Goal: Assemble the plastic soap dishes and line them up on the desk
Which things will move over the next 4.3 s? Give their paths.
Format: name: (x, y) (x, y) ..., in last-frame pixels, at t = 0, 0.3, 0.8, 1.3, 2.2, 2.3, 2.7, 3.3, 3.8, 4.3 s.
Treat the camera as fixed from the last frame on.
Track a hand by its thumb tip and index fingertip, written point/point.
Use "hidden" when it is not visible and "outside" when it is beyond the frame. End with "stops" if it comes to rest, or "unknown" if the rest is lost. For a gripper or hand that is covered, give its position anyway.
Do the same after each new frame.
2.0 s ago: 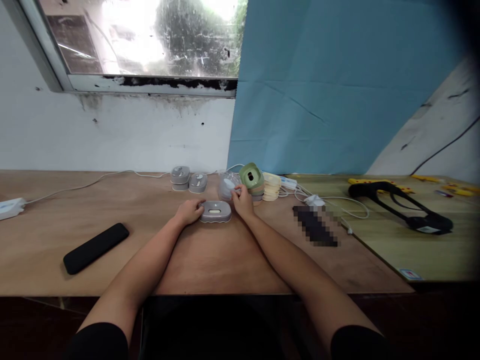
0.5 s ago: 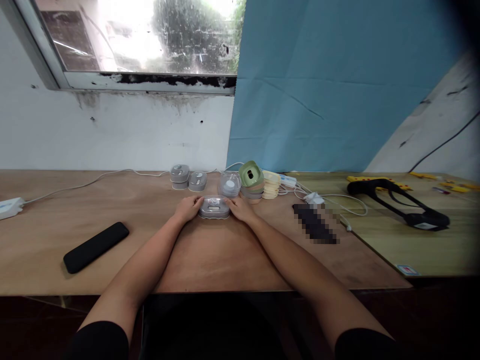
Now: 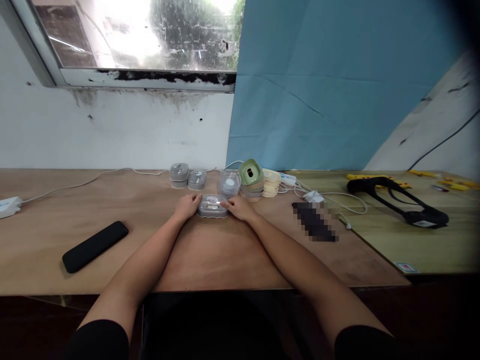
grey soap dish: (213, 209) (213, 208) (214, 208) (214, 207) (223, 200) (224, 201) (212, 184) (198, 174) stops
clear plastic lid: (213, 204) (213, 203) (214, 202) (214, 201) (224, 194) (224, 195) (210, 178) (199, 171) stops
left hand: (201, 195)/(199, 202) (202, 194)/(198, 204) (206, 197)/(203, 204) (209, 197)/(206, 194) (216, 217)/(214, 187) (217, 217)/(218, 191) (210, 199)/(202, 179) (204, 178)/(194, 168) (205, 177)/(193, 168) (213, 202)/(212, 199)
right hand: (220, 202)/(232, 211) (222, 199)/(232, 210) (222, 198)/(231, 210) (223, 198)/(232, 210) (235, 187)/(234, 194) (234, 187)/(233, 195) (240, 183)/(228, 192) (231, 189)/(226, 194) (230, 189)/(226, 195) (240, 190)/(240, 193)

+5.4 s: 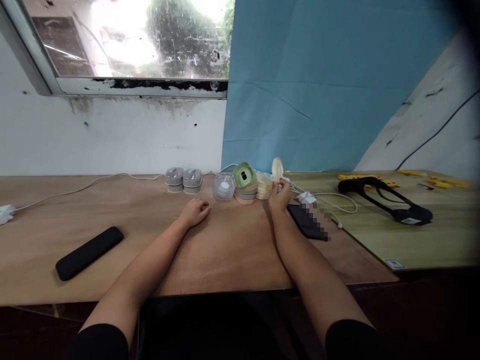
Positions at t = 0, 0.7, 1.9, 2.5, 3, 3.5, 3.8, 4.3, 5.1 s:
cream soap dish base: (277, 170) (215, 190) (214, 211) (213, 216) stops
green soap dish body: (244, 176) (244, 176) (243, 175) (221, 189) (209, 200) (211, 202) (211, 204) (213, 207) (212, 210)
left hand: (209, 208)/(209, 207) (202, 197)/(191, 181) (201, 205)/(203, 204) (202, 201)/(194, 183) (203, 199)/(194, 185) (200, 198)/(201, 192) (200, 200)/(203, 198) (199, 201)/(204, 195) (199, 206)/(203, 200)
right hand: (276, 183)/(279, 180) (226, 205)/(225, 199) (244, 187)/(247, 177) (240, 199)/(237, 196) (224, 199)/(227, 206) (225, 195)/(228, 211) (225, 196)/(229, 213) (226, 201)/(232, 216) (226, 199)/(227, 202)

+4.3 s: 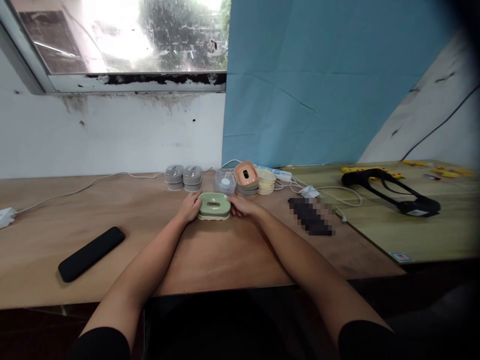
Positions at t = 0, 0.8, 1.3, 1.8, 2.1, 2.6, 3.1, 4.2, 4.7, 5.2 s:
clear plastic lid: hidden (225, 182) (225, 182) (222, 184) (218, 187) (213, 190) (213, 199) stops
left hand: (200, 199)/(204, 193) (200, 203)/(204, 198) (200, 203)/(204, 198) (201, 203)/(205, 199) (203, 196)/(195, 182) (201, 195)/(194, 181) (202, 195)/(199, 190) (202, 199)/(203, 199) (202, 197)/(203, 199) (201, 194)/(202, 194)
right hand: (227, 198)/(234, 213) (227, 195)/(228, 199) (232, 192)/(228, 188) (230, 192)/(233, 188) (222, 198)/(226, 197) (225, 195)/(228, 203) (225, 193)/(232, 208) (224, 197)/(225, 203) (224, 196)/(228, 206) (222, 200)/(232, 212)

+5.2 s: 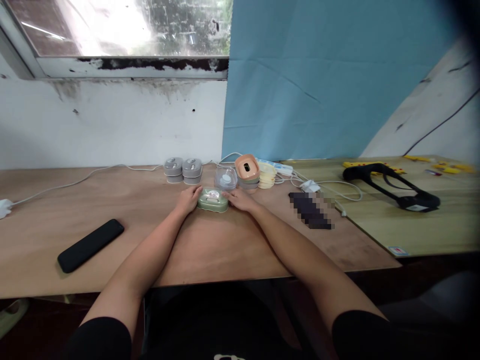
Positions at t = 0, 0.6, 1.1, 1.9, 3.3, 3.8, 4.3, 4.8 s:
green soap dish body: (213, 203) (209, 200) (204, 197) (151, 183) stops
clear plastic lid: (213, 196) (208, 193) (202, 191) (151, 180) (154, 175) stops
cream soap dish base: hidden hidden hidden (268, 171) (289, 149) (200, 189) (205, 201) (206, 206)
left hand: (200, 188)/(202, 187) (201, 187)/(196, 185) (208, 200)/(207, 188) (164, 190)/(165, 186) (167, 188)/(152, 178) (180, 184)/(171, 172) (195, 197)/(195, 193) (193, 200)/(196, 199)
right hand: (222, 194)/(232, 205) (213, 211)/(225, 213) (215, 207)/(223, 208) (277, 175)/(280, 169) (281, 171)/(282, 169) (219, 193)/(217, 193) (219, 192)/(222, 201) (227, 186)/(230, 192)

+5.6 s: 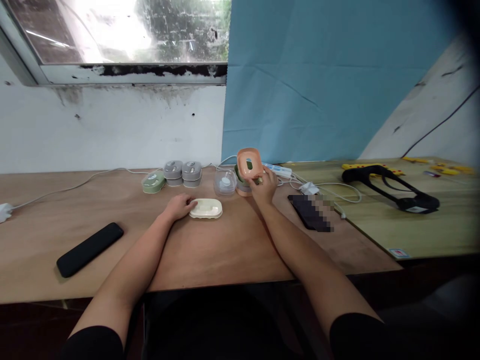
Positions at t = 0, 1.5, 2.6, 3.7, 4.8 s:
peach soap dish body: (250, 164) (206, 206) (206, 206) (206, 207) (209, 203)
clear plastic lid: (225, 181) (225, 181) (225, 182) (205, 197) (208, 196)
left hand: (196, 202)/(195, 204) (193, 201)/(196, 203) (194, 201)/(198, 198) (192, 190)/(188, 204) (199, 192)/(197, 194)
right hand: (247, 177)/(254, 178) (219, 203)/(227, 210) (229, 189)/(226, 188) (218, 194)/(225, 203) (219, 194)/(225, 207)

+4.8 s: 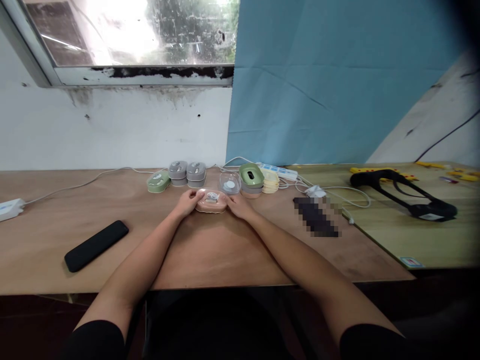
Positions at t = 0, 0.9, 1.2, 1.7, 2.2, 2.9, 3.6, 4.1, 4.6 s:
peach soap dish body: (212, 204) (172, 181) (160, 174) stops
clear plastic lid: (212, 197) (170, 175) (158, 169) stops
cream soap dish base: (271, 177) (271, 177) (271, 177) (271, 177) (270, 175) (268, 172) (208, 188) (204, 198) (208, 197)
right hand: (223, 195)/(228, 208) (218, 203)/(226, 210) (219, 203)/(226, 210) (239, 189)/(238, 192) (278, 179)/(279, 174) (271, 181)/(271, 181) (227, 203)/(225, 198) (222, 207)/(220, 203) (223, 198)/(228, 203)

